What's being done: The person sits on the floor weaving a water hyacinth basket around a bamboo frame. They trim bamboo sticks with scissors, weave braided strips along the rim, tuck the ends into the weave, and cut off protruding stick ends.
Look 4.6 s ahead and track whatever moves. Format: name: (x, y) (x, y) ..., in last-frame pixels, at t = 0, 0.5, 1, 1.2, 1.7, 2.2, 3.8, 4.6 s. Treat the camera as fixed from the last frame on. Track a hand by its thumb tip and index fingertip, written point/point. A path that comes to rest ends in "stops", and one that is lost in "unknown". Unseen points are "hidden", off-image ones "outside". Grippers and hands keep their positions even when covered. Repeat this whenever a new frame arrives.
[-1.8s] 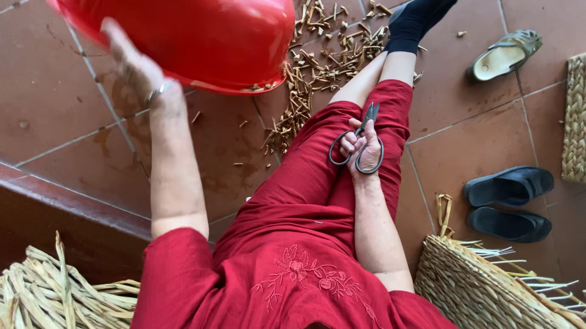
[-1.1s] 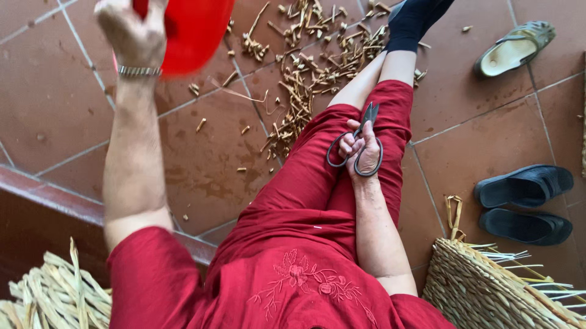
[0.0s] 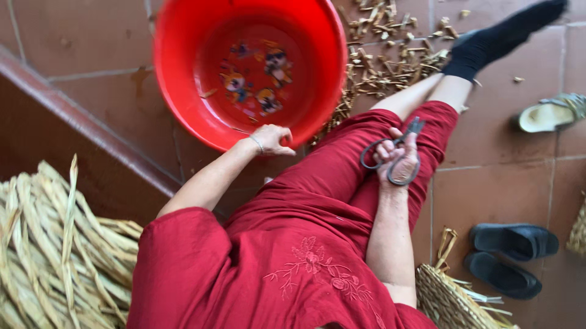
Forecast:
red plastic basin: (250, 66) (258, 79) stops
black metal scissors: (396, 154) (403, 103) (403, 93) (401, 95) (406, 92) (405, 88) (415, 172) hidden
left hand: (290, 148)/(286, 136) (233, 108)/(229, 96) (253, 121)/(251, 115) (252, 111)/(249, 110) (258, 100)/(257, 97) (269, 111)/(268, 109) unknown
right hand: (417, 136)/(392, 132) (426, 108)/(400, 104) (426, 105)/(400, 100) (424, 105)/(399, 102) (425, 105)/(401, 99) (425, 101)/(401, 96) (361, 129)/(352, 130) outside

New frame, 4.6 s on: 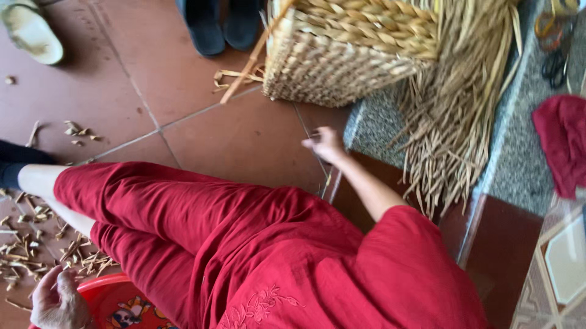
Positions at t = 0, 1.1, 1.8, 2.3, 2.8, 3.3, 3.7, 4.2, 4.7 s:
red plastic basin: (119, 306) outside outside outside outside outside outside outside (105, 317)
partly woven basket with bamboo frame: (348, 46) (349, 11) (371, 71) (355, 52) (126, 108) (157, 116) (153, 120) (141, 106) (92, 98)
left hand: (64, 276)/(61, 272) (147, 273)/(121, 276) (297, 94)/(274, 65) (299, 139)/(240, 86) (122, 247)/(39, 257) (118, 242)/(105, 227) (84, 244)/(95, 226) (81, 247)/(88, 239) outside
right hand: (301, 143)/(309, 136) outside (443, 79)/(426, 59) (432, 99)/(446, 52) (165, 110)/(134, 45) (175, 105)/(161, 73) (132, 148)/(105, 129) (36, 232)/(10, 220) (26, 179)/outside

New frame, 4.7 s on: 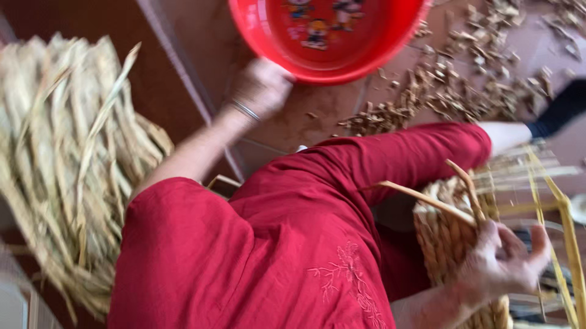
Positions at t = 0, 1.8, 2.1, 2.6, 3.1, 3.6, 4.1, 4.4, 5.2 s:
red plastic basin: (328, 26) (306, 8) stops
partly woven basket with bamboo frame: (481, 242) (469, 304) (467, 311) (462, 302) (464, 301) (463, 296) (470, 305) (521, 322) (432, 225)
twisted water hyacinth strip: hidden (293, 104) (331, 125) (328, 123) (373, 134) (366, 124) (383, 173) (427, 255) (356, 200)
left hand: (283, 86)/(286, 86) outside (415, 206)/(421, 200) (420, 214)/(424, 214) (399, 216)/(410, 217) (402, 202)/(414, 199) (412, 150)/(423, 145) (431, 158)/(438, 152) (425, 143)/(445, 115)
right hand: (487, 227)/(535, 229) (451, 256)/(483, 260) (431, 248)/(447, 250) (423, 240)/(465, 240) (433, 233)/(445, 231) (425, 226)/(441, 227) (443, 226)/(455, 240) outside outside/(454, 324)

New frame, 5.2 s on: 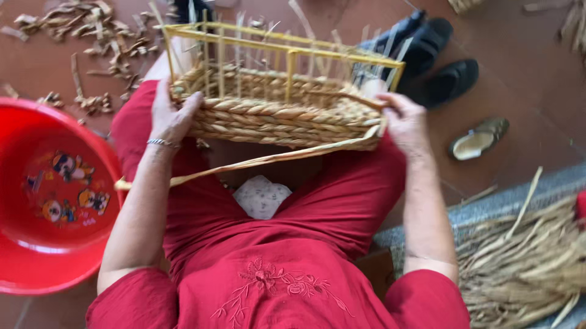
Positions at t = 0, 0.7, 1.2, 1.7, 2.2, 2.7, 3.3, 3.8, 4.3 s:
partly woven basket with bamboo frame: (279, 101) (266, 106) (267, 101) (274, 101) (278, 99) (316, 59) (307, 31) (299, 29) (308, 54)
twisted water hyacinth strip: (252, 163) (198, 182) (204, 176) (213, 177) (227, 172) (291, 121) (252, 105) (242, 105) (258, 128)
left hand: (199, 96)/(176, 73) (326, 137)/(331, 130) (346, 109)/(344, 108) (338, 141)/(346, 115) (330, 124)/(342, 112) (163, 134)/(163, 126) outside outside outside/(3, 225)
right hand: (385, 107)/(379, 95) (371, 129)/(367, 114) (364, 124)/(365, 112) (358, 123)/(362, 119) (368, 114)/(370, 112) (401, 68)/(405, 64) (384, 38)/(388, 27) (370, 32)/(372, 22) (398, 62)/(401, 58)

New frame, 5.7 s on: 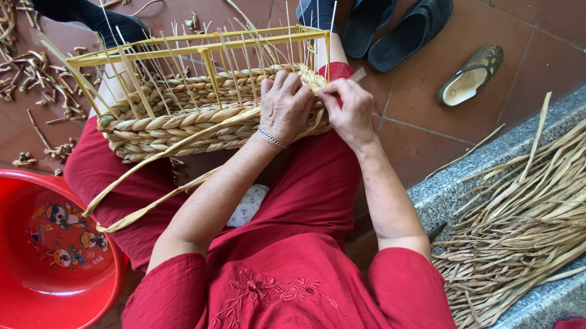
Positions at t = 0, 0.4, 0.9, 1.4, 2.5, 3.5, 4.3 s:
twisted water hyacinth strip: (179, 190) (201, 187) (170, 150) (187, 140) (241, 168) (167, 150) (189, 138)
flat water hyacinth strip: (197, 137) (202, 136) (166, 127) (183, 135) (174, 138) (162, 138) (192, 159)
left hand: (314, 98)/(309, 97) (274, 157)/(275, 143) (250, 79)/(247, 75) (292, 88)/(287, 82) (257, 113)/(253, 108) (249, 103)/(253, 95) (282, 86)/(280, 82)
right hand: (319, 92)/(325, 90) (317, 89)/(314, 79) (313, 102)/(307, 90) (317, 94)/(309, 87) (295, 92)/(301, 89) (295, 112)/(286, 98) (298, 90)/(296, 87)

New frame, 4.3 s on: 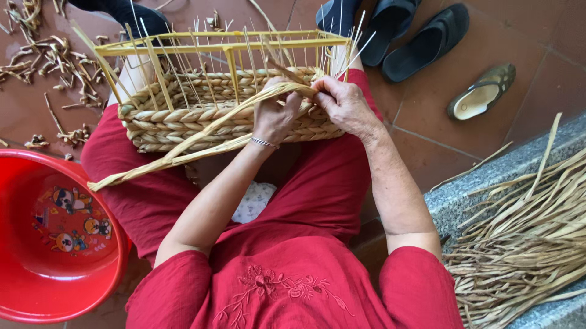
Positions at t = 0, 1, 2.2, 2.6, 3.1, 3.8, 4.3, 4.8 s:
twisted water hyacinth strip: (206, 133) (251, 168) (188, 165) (188, 165) (188, 165) (188, 165) (191, 164) (154, 127)
flat water hyacinth strip: (206, 153) (155, 192) (153, 133) (188, 128) (188, 127) (181, 129) (179, 128) (145, 133)
left hand: (299, 88)/(298, 85) (263, 124)/(263, 124) (213, 143)/(224, 128) (293, 129)/(311, 102) (293, 127)/(309, 99) (260, 116)/(259, 106) (270, 157)/(262, 139) (218, 104)/(219, 95)
right hand: (315, 93)/(313, 90) (304, 90)/(311, 92) (323, 107)/(332, 111) (324, 108)/(329, 111) (323, 119)/(331, 121) (332, 95)/(330, 93) (306, 103)/(300, 97) (295, 113)/(289, 100)

